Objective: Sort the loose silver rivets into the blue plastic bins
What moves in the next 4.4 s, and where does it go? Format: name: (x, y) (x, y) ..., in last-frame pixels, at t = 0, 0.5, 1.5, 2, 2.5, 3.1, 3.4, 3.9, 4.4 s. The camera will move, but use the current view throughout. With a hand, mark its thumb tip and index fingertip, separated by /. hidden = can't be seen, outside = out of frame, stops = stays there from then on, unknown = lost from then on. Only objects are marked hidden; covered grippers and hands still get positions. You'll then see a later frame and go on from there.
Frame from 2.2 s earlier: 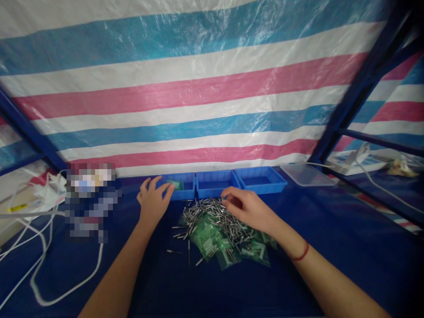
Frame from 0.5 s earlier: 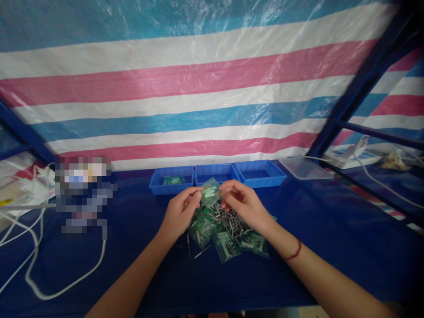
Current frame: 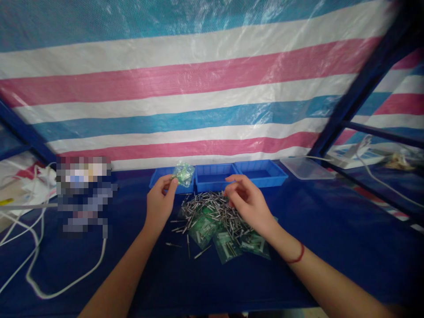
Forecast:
small green plastic bag of rivets: (184, 173) (180, 181) stops
small green plastic bag of rivets: (202, 232) (202, 232) (202, 232) (209, 247) (205, 250) (200, 251) (197, 248) (192, 245) (195, 223)
left hand: (177, 181)/(177, 178) (179, 185)/(178, 177) (196, 193)/(200, 189) (203, 200)/(206, 201) (211, 205)/(211, 208) (211, 208)/(212, 209) (211, 207)/(211, 210) (209, 204)/(214, 205) (197, 189)/(205, 192)
right hand: (227, 190)/(226, 182) (220, 239)/(227, 237) (218, 210)/(214, 213) (230, 234)/(212, 238) (218, 257)/(212, 237) (215, 263)/(206, 237) (211, 265)/(202, 235) (203, 266)/(195, 236) (205, 228)/(206, 230)

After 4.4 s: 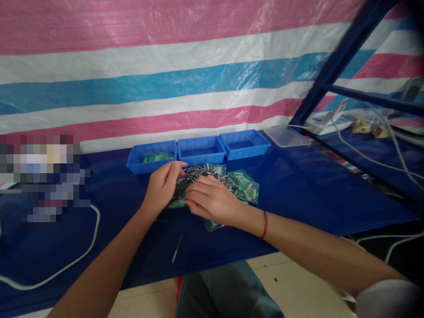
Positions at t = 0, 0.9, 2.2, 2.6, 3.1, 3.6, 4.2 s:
small green plastic bag of rivets: (178, 198) (191, 165) (155, 158) hidden hidden hidden hidden
small green plastic bag of rivets: (213, 224) (213, 224) (213, 224) (210, 224) (202, 197) (186, 167) (196, 168)
left hand: (177, 164)/(187, 166) (178, 164)/(184, 168) (158, 157)/(156, 151) (176, 168)/(178, 162) (199, 188)/(204, 181) (182, 170)/(183, 169) (190, 174)/(189, 178)
right hand: (188, 202)/(190, 203) (205, 165)/(200, 163) (200, 287)/(186, 239) (211, 243)/(201, 221) (212, 198)/(210, 196) (205, 161)/(204, 165) (209, 164)/(209, 169)

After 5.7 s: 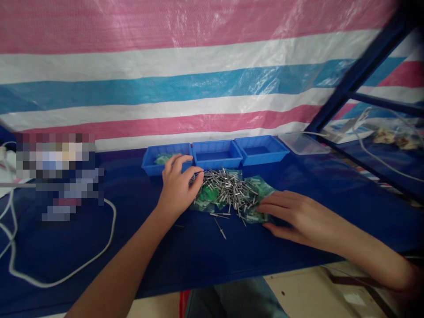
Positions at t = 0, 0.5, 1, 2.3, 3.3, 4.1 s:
small green plastic bag of rivets: (255, 212) (237, 181) (219, 172) (164, 158) (176, 157) hidden
small green plastic bag of rivets: (263, 190) (263, 190) (263, 190) hidden (269, 189) (229, 180)
left hand: (201, 174)/(202, 172) (220, 189)/(221, 184) (209, 179)/(208, 184) (156, 157)/(157, 156) (165, 159)/(164, 151) (217, 188)/(215, 186)
right hand: (266, 224)/(255, 216) (251, 178)/(241, 175) (231, 170)/(227, 172) (240, 169)/(238, 156) (261, 182)/(260, 180) (228, 172)/(229, 164)

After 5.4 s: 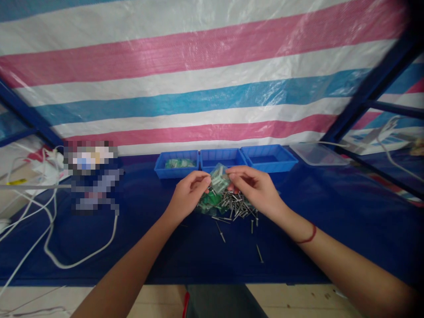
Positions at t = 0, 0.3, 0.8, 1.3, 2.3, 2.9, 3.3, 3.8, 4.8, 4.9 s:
small green plastic bag of rivets: (219, 178) (185, 157) (181, 163) hidden hidden hidden hidden hidden hidden hidden
small green plastic bag of rivets: hidden hidden (263, 188) (262, 177) (229, 180) (228, 178) (183, 158) (179, 156) hidden hidden
left hand: (211, 180)/(212, 180) (176, 161)/(175, 158) (185, 170)/(181, 164) (206, 180)/(204, 168) (217, 186)/(215, 192) (215, 184)/(217, 181) (171, 158)/(170, 155) (121, 153)/(104, 153) (192, 142)/(192, 137) (219, 163)/(220, 161)
right hand: (231, 176)/(226, 175) (237, 172)/(233, 164) (260, 198)/(255, 185) (255, 172)/(254, 170) (237, 173)/(236, 179) (235, 177)/(233, 173) (242, 172)/(239, 163) (245, 180)/(243, 168) (256, 203)/(253, 190) unknown

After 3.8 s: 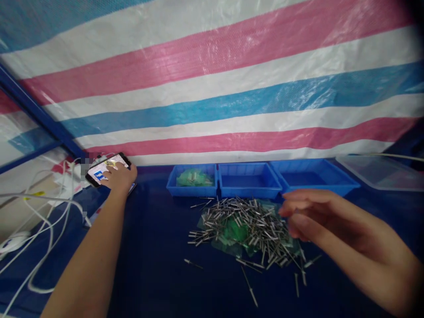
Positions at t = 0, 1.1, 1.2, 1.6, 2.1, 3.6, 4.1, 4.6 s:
small green plastic bag of rivets: hidden (289, 242) (289, 242) (289, 242) hidden (261, 210) (265, 210) (252, 203)
smartphone with lit screen: (108, 169) (100, 172) stops
left hand: (133, 164)/(117, 164) (212, 161)/(211, 154) (249, 192)/(249, 188) (286, 259)/(277, 242) (269, 245)/(266, 225) (246, 209)/(248, 212) (246, 206)/(251, 209) (234, 197)/(235, 191)
right hand: (293, 225)/(286, 202) (299, 243)/(295, 225) unknown

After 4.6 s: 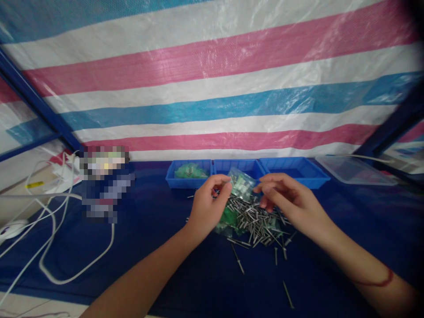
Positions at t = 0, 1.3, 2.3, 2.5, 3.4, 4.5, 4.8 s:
small green plastic bag of rivets: (242, 184) (195, 170) hidden hidden hidden hidden hidden
small green plastic bag of rivets: hidden (227, 217) (237, 209) (245, 202) (243, 190) (197, 164) (200, 170)
left hand: (227, 185)/(228, 180) (216, 181)/(208, 171) (240, 206)/(237, 196) (240, 209)/(241, 194) (233, 189)/(233, 196) (190, 164)/(190, 158) (200, 173)/(202, 171)
right hand: (265, 190)/(261, 183) (236, 234)/(224, 214) (250, 207)/(248, 207) (257, 203)/(255, 204) (257, 196)/(259, 204) (262, 192)/(258, 181) (251, 208)/(245, 201)

